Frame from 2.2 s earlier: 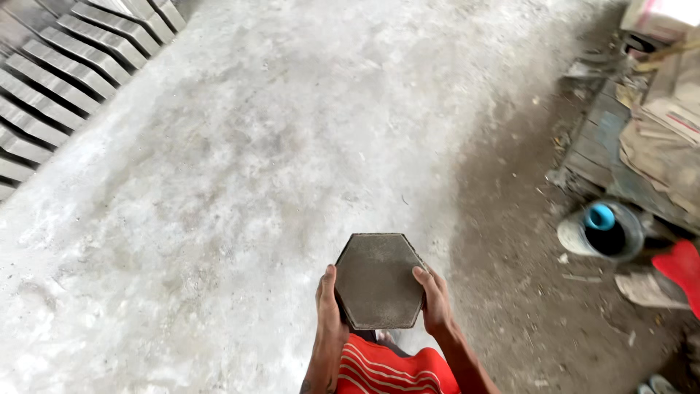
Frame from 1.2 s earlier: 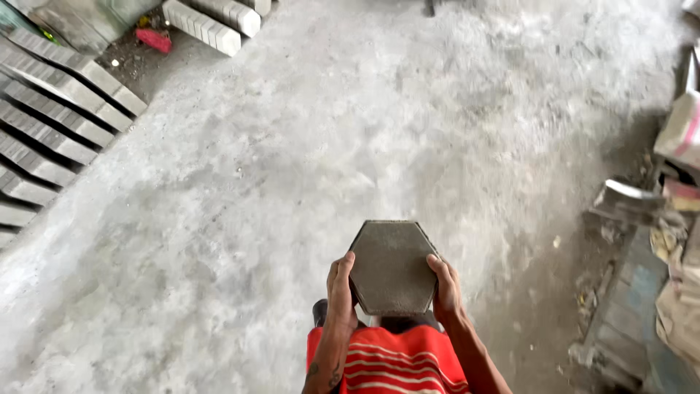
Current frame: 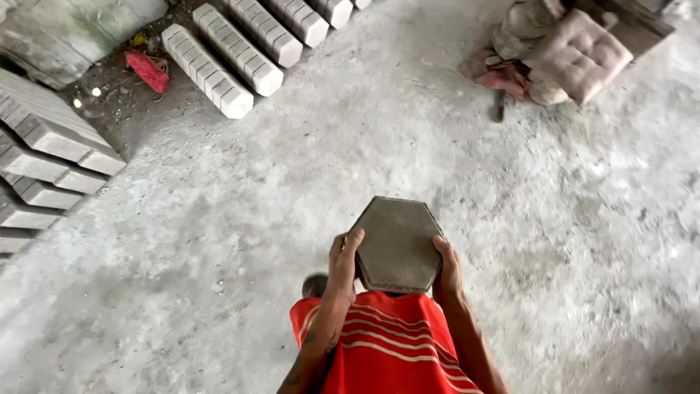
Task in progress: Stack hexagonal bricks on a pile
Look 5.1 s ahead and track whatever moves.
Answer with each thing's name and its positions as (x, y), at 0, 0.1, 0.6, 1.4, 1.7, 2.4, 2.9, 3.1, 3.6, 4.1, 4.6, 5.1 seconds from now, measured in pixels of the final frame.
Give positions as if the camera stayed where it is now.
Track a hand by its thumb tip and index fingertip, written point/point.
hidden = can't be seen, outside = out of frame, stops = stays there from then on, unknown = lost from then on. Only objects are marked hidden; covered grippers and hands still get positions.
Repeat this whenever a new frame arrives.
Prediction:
gray hexagonal concrete brick: (397, 244) (399, 201) (391, 26) outside outside outside outside outside outside outside (388, 15) (376, 4)
left hand: (362, 232)/(360, 237) (361, 186)/(361, 197) (361, 8)/(354, 19) outside outside outside outside/(380, 8) outside/(380, 9) outside (363, 9)/(363, 11) (376, 10)/(381, 17) (365, 1)/(371, 8)
right hand: (438, 239)/(427, 245) (435, 190)/(424, 199) (420, 10)/(411, 24) outside outside outside outside outside outside outside (402, 20)/(402, 12) (389, 0)/(389, 11)

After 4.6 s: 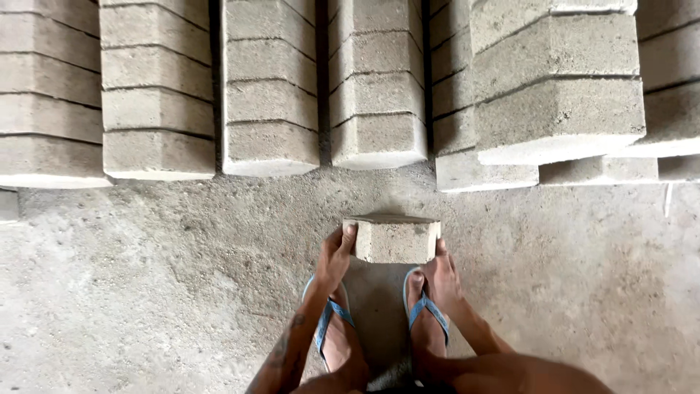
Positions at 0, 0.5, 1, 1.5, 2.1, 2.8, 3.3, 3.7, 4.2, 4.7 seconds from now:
gray hexagonal concrete brick: (394, 239) (387, 194) (383, 175) (383, 177) (389, 178) (386, 178) stops
left hand: (351, 229)/(361, 245) (341, 186)/(350, 210) (339, 168)/(347, 193) (339, 169)/(350, 192) (343, 171)/(356, 182) (340, 172)/(352, 179) (339, 174)/(339, 177) stops
right hand: (422, 263)/(444, 237) (433, 198)/(420, 208) (431, 176)/(424, 196) (430, 181)/(416, 183) (437, 182)/(429, 179) (437, 180)/(430, 177) (436, 174)/(427, 172) (437, 176)/(421, 182) stops

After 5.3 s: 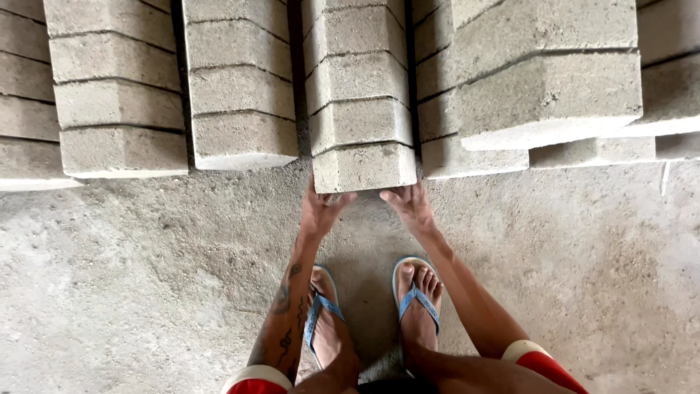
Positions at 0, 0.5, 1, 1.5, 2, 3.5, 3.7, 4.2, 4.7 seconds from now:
gray hexagonal concrete brick: (364, 167) (370, 167) (372, 169) (372, 174) (370, 170) (350, 171) stops
left hand: (358, 203)/(313, 169) (353, 195)/(331, 175) (361, 197)/(336, 187) (356, 201)/(334, 202) (355, 199)/(334, 196) (233, 201)/(211, 186) (275, 213)/(267, 188) (252, 195)/(248, 187) (233, 195)/(235, 192)
right hand: (400, 196)/(393, 199) (388, 189)/(409, 193) (400, 194)/(412, 178) (402, 193)/(402, 199) (395, 188)/(398, 195) (292, 220)/(283, 221) (277, 222)/(270, 221) (276, 214)/(267, 212) (245, 199)/(255, 200)

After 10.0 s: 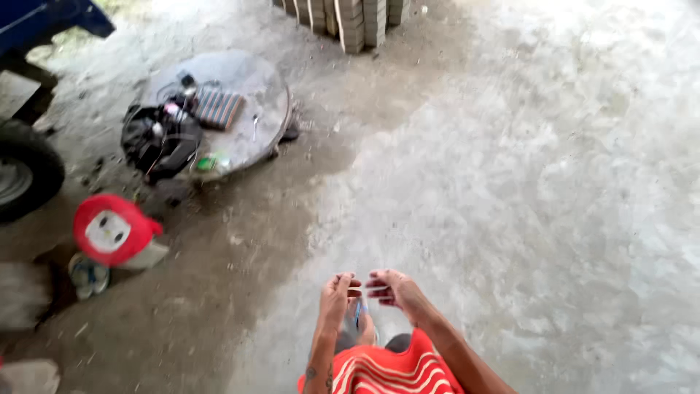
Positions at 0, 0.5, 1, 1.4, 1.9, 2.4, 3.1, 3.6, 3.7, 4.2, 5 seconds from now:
left hand: (350, 274)/(357, 278) (358, 142)/(363, 148) (318, 27)/(323, 32) outside outside outside outside outside outside outside outside
right hand: (381, 269)/(370, 274) (380, 133)/(372, 138) outside/(338, 10) outside outside outside outside outside outside outside outside

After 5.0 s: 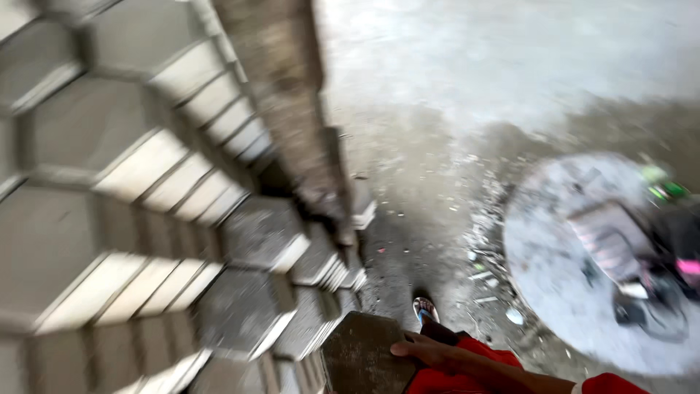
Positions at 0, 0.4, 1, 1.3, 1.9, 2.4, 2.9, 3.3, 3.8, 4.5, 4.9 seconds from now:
gray hexagonal concrete brick: (366, 355) (441, 275) (510, 134) (512, 72) outside outside outside outside outside outside outside
left hand: (320, 352)/(302, 358) (466, 262)/(427, 259) (532, 104)/(494, 115) (518, 31)/(494, 46) outside outside outside outside outside outside outside
right hand: (393, 351)/(380, 340) (472, 264)/(455, 275) (540, 104)/(524, 84) (536, 64)/(523, 85) outside outside outside outside outside outside outside

